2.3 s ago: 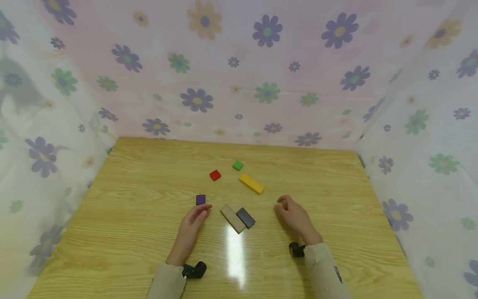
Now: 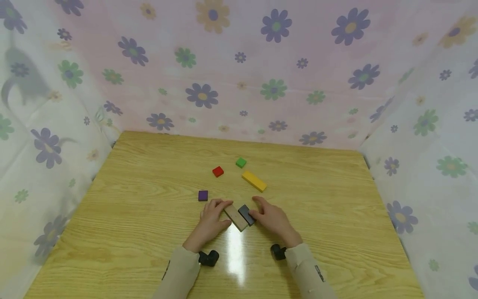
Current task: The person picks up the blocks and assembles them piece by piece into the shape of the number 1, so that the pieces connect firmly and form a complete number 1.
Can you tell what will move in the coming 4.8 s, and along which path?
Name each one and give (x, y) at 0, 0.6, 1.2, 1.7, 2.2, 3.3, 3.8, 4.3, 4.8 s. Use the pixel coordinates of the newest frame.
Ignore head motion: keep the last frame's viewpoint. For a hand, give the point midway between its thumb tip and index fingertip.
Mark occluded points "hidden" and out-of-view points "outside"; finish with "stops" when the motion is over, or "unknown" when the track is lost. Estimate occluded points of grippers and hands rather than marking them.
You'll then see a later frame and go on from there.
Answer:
black rectangular block: (246, 214) (245, 213) (249, 210) (249, 207) (250, 204) (243, 201) stops
left hand: (236, 212) (237, 212) (237, 214) (238, 218) (239, 223) (241, 218) stops
right hand: (255, 206) (248, 210) (250, 210) (252, 208) (253, 203) (248, 198) stops

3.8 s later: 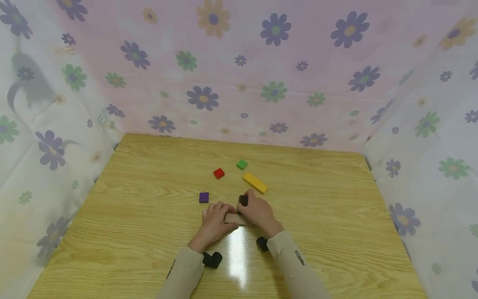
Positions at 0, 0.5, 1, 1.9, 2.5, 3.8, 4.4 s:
right hand: (247, 201) (246, 202) (246, 201) (251, 202) (257, 202) (265, 186) (259, 181)

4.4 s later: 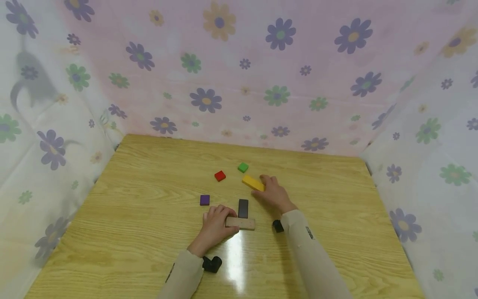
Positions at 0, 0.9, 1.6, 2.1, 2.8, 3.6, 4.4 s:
long yellow block: (254, 184) (254, 183) (252, 184) (249, 184) (244, 183) (241, 185) (240, 187)
right hand: (261, 184) (258, 182) (258, 181) (254, 182) (249, 180) (245, 183) (244, 186)

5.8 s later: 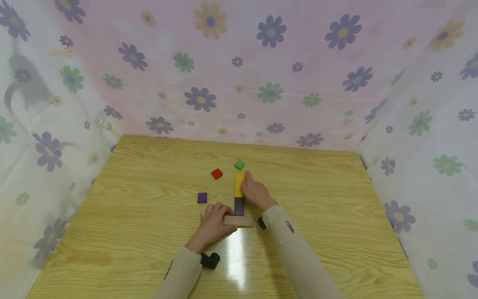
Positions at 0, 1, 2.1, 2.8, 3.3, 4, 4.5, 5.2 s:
right hand: (249, 176) (252, 169) (244, 163) (243, 163) (244, 164) (243, 166) (243, 168) (243, 170)

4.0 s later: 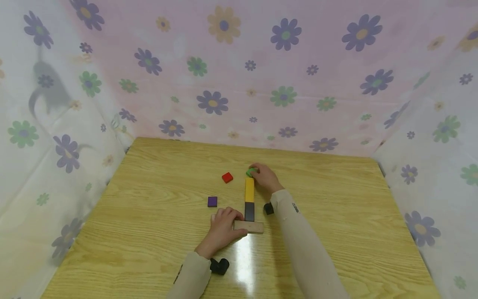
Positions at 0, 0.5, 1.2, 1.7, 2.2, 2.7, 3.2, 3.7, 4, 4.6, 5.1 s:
left hand: (250, 227) (250, 228) (251, 231) (251, 234) (251, 234) (251, 234) (251, 234) (250, 229) (248, 223) (234, 211) (220, 209)
right hand: (254, 170) (254, 171) (254, 174) (255, 175) (255, 176) (257, 173) (257, 175) (263, 172) (264, 175) stops

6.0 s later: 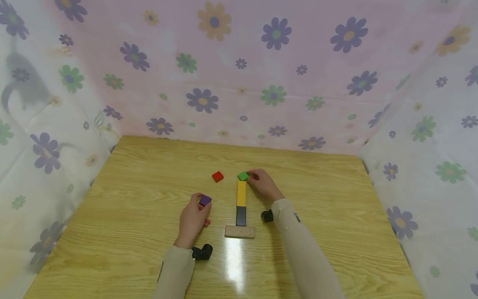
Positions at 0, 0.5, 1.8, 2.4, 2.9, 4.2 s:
small purple square block: (205, 200) (209, 199) (225, 187) (230, 180) (233, 178) (235, 178)
left hand: (211, 199) (213, 199) (228, 187) (232, 181) (235, 178) (236, 178)

